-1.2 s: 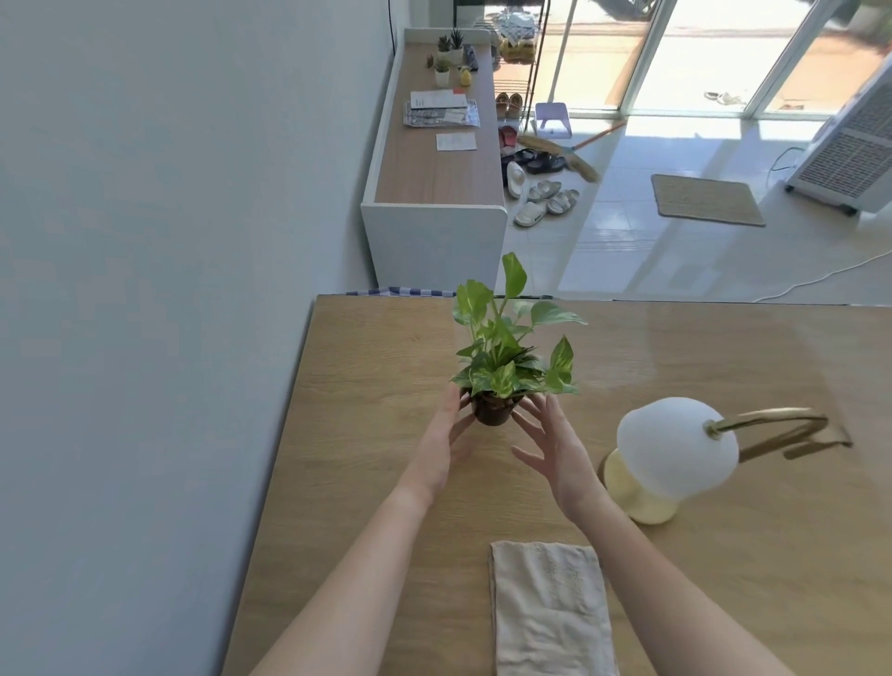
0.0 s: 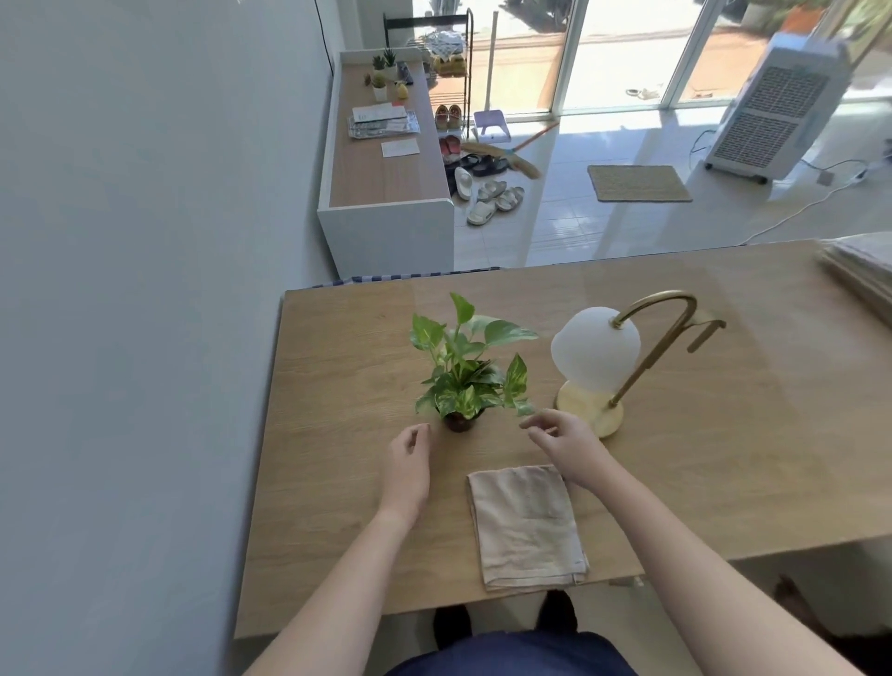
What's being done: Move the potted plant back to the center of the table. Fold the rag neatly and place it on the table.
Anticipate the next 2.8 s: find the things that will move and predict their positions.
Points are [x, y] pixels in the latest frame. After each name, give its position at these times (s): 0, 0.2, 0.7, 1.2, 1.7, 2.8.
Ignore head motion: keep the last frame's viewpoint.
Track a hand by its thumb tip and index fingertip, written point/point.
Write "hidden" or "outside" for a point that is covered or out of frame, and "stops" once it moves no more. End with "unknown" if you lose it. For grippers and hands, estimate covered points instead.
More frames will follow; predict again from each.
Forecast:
folded beige rag: [525, 525] [525, 525] [527, 527] [533, 495] [691, 523] [703, 501]
left hand: [424, 423]/[440, 427] [455, 463]/[458, 457] [479, 485]/[480, 476] [492, 469]/[491, 463] [655, 512]/[656, 507] [711, 522]/[668, 455]
right hand: [530, 429]/[521, 430] [564, 465]/[555, 462] [554, 478]/[555, 474] [575, 467]/[576, 463] [750, 504]/[747, 498] [730, 499]/[721, 457]

